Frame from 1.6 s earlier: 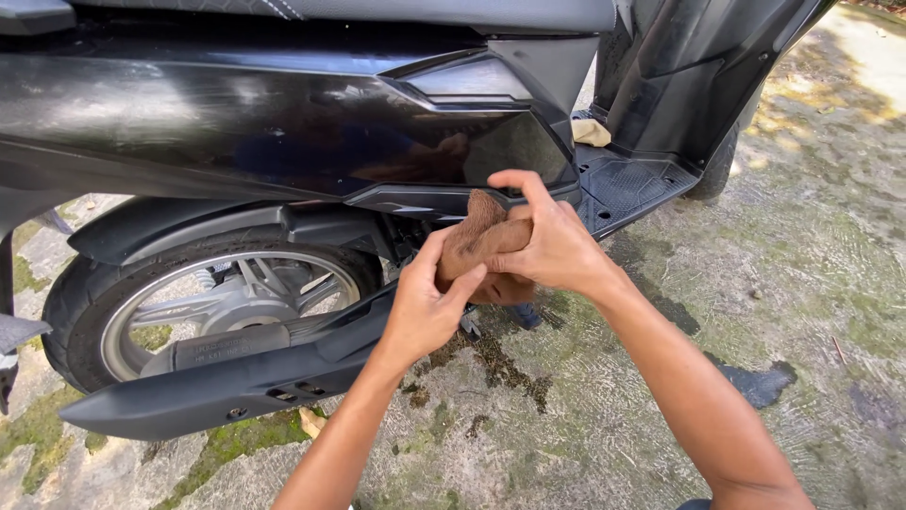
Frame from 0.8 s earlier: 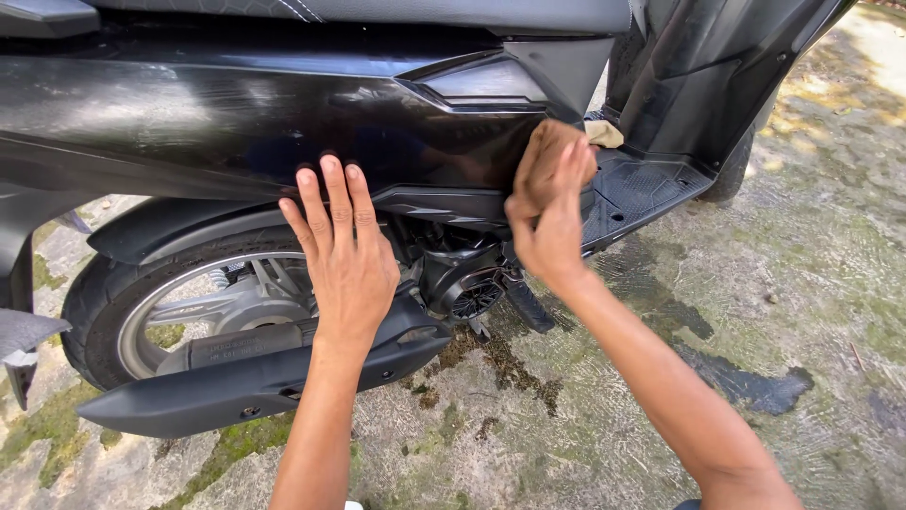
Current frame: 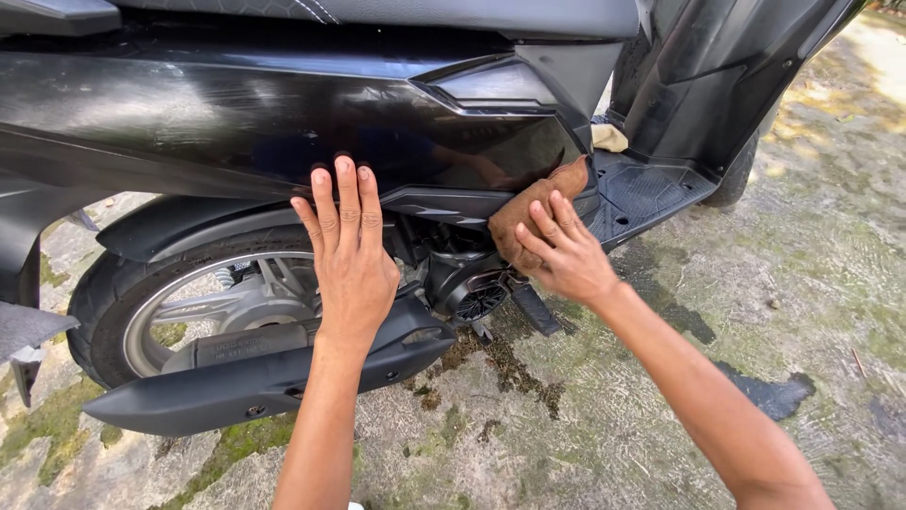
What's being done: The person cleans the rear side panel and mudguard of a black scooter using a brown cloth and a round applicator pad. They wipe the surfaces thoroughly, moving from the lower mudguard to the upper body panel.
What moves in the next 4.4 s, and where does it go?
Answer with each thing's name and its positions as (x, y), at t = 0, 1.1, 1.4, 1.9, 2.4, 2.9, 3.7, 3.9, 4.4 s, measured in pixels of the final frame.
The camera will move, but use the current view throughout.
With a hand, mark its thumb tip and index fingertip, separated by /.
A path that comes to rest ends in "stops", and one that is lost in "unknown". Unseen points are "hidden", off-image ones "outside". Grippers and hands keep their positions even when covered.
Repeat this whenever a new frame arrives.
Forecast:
brown cloth: (535, 215) (565, 163) (489, 173) (601, 182) (532, 145) (608, 188) (571, 174) (542, 153) (562, 105)
left hand: (358, 227)/(370, 169) (379, 228)/(384, 166) (371, 230)/(381, 166) (380, 228)/(394, 168) (383, 231)/(402, 169) (390, 229)/(409, 173) (395, 233)/(407, 180) (395, 232)/(403, 179) (392, 230)/(393, 179)
right hand: (518, 256)/(509, 226) (529, 188)/(573, 143) (434, 223)/(448, 168) (581, 184)/(616, 157) (476, 180)/(514, 116) (585, 191)/(618, 163) (535, 207)/(570, 154) (485, 192)/(514, 128) (541, 131)/(566, 73)

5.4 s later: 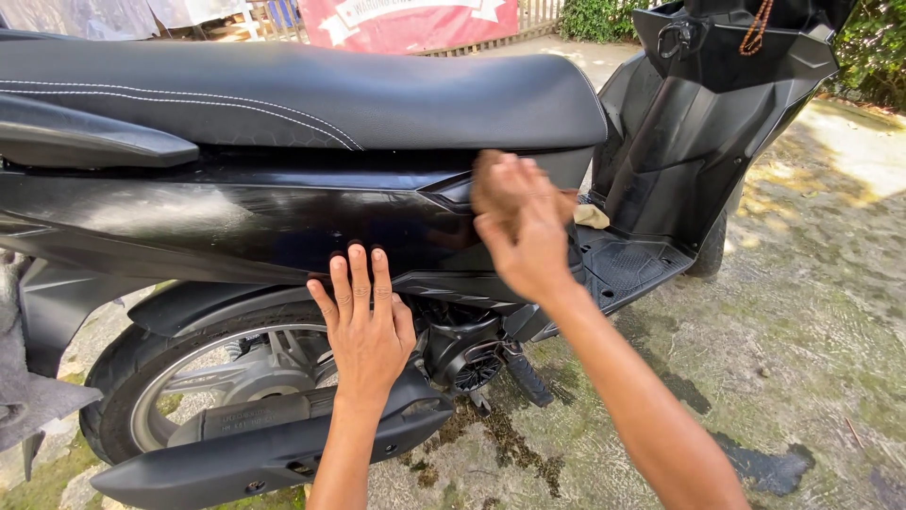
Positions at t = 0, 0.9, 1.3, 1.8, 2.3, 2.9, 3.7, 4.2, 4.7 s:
brown cloth: (512, 194) (457, 227) (494, 238) (403, 203) (516, 246) (511, 219) (457, 231) (522, 250) (420, 272)
left hand: (388, 294)/(381, 249) (371, 297)/(371, 247) (367, 299)/(367, 249) (357, 298)/(353, 250) (360, 302)/(358, 254) (353, 304)/(354, 256) (348, 305)/(347, 263) (383, 302)/(384, 265) (454, 328)/(442, 288)
right hand: (479, 219)/(493, 167) (426, 264)/(416, 231) (475, 275)/(459, 248) (367, 257)/(352, 205) (489, 279)/(482, 244) (480, 252)/(488, 209) (433, 275)/(420, 239) (487, 283)/(502, 239) (445, 282)/(436, 263)

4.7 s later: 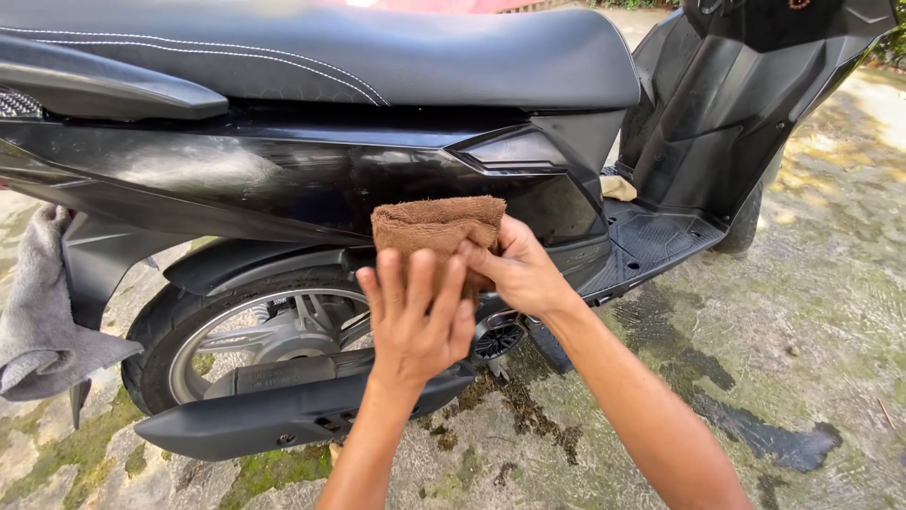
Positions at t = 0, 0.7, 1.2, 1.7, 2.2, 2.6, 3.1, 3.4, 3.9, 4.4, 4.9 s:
brown cloth: (437, 241) (382, 211) (475, 221) (354, 166) (374, 197) (403, 177) (296, 145) (465, 149) (320, 150) (481, 139) (397, 149)
left hand: (470, 300)/(460, 259) (405, 233)/(391, 188) (504, 251)/(505, 205) (398, 183)/(362, 130) (416, 226)/(397, 174) (447, 201)/(431, 149) (364, 175)/(317, 111) (495, 180)/(495, 122) (371, 179)/(346, 111) (516, 166)/(504, 110) (445, 170)/(431, 110)
right hand: (464, 252)/(455, 232) (571, 210)/(562, 194) (550, 218)/(549, 185) (548, 222)/(549, 189) (551, 224)/(552, 187) (550, 215)/(561, 175) (497, 210)/(525, 153) (517, 181)/(519, 139) (500, 195)/(523, 141) (517, 196)/(527, 161) (500, 201)/(518, 147)

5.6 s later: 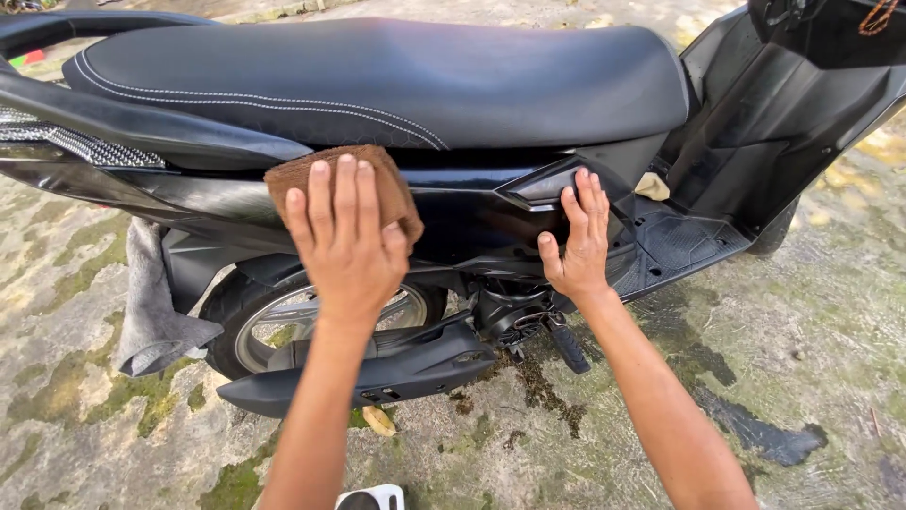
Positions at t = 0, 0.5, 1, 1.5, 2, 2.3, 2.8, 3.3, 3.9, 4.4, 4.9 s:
brown cloth: (345, 198) (481, 201) (302, 208) (422, 218) (464, 245) (278, 230) (423, 218) (421, 228) (472, 237) (413, 204) (512, 214)
left hand: (388, 218)/(368, 160) (500, 224)/(512, 173) (343, 237)/(323, 179) (446, 244)/(454, 200) (472, 270)/(496, 233) (317, 256)/(293, 213) (464, 253)/(459, 201) (421, 267)/(437, 236) (393, 276)/(371, 232) (368, 245)/(313, 160) (349, 227)/(304, 150)
right hand: (536, 235)/(562, 184) (536, 234)/(559, 183) (532, 231)/(556, 183) (537, 228)/(560, 179) (552, 225)/(557, 183) (548, 224)/(558, 185) (523, 249)/(516, 220) (410, 298)/(407, 233) (462, 279)/(470, 229) (374, 263)/(385, 208) (492, 242)/(507, 199)

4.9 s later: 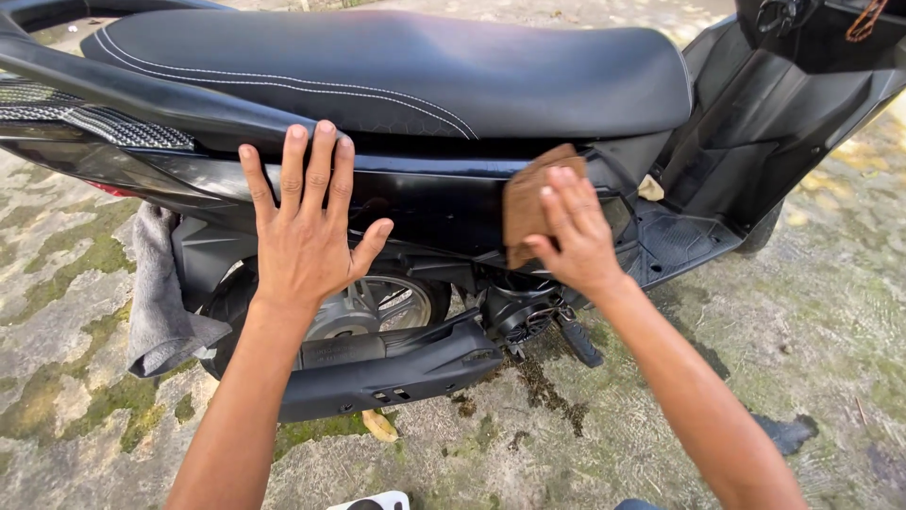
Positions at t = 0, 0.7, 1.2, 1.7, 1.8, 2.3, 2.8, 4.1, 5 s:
brown cloth: (546, 204) (437, 174) (550, 182) (440, 181) (479, 181) (592, 208) (434, 184) (559, 226) (590, 202)
right hand: (524, 233)/(544, 189) (411, 228)/(419, 153) (504, 203)/(544, 137) (400, 206)/(427, 131) (437, 201)/(465, 133) (555, 230)/(597, 189) (408, 222)/(394, 181) (538, 257)/(535, 225) (555, 232)/(582, 191)

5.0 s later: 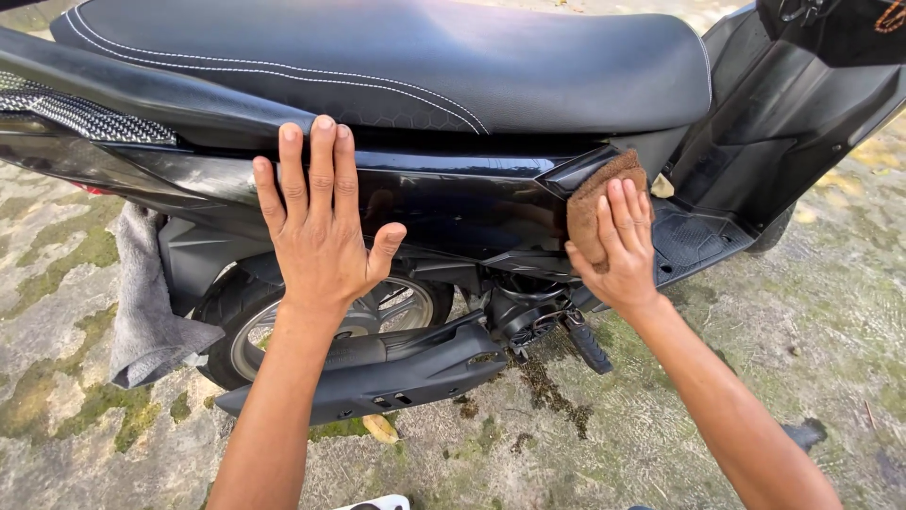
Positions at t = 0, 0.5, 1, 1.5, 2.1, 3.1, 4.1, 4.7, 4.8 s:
brown cloth: (606, 208) (458, 188) (592, 226) (495, 253) (434, 195) (521, 214) (615, 244) (477, 221) (490, 220)
left hand: (405, 219)/(341, 130) (400, 222)/(343, 129) (397, 216)/(332, 126) (395, 232)/(338, 140) (392, 230)/(343, 137) (447, 266)/(404, 212) (455, 259)/(419, 212) (447, 271)/(404, 215) (450, 279)/(408, 216)
right hand: (567, 238)/(598, 198) (429, 233)/(419, 190) (548, 245)/(593, 213) (473, 282)/(459, 256) (404, 241)/(389, 199) (484, 245)/(490, 229) (568, 258)/(621, 230) (436, 264)/(443, 218) (449, 257)/(461, 220)

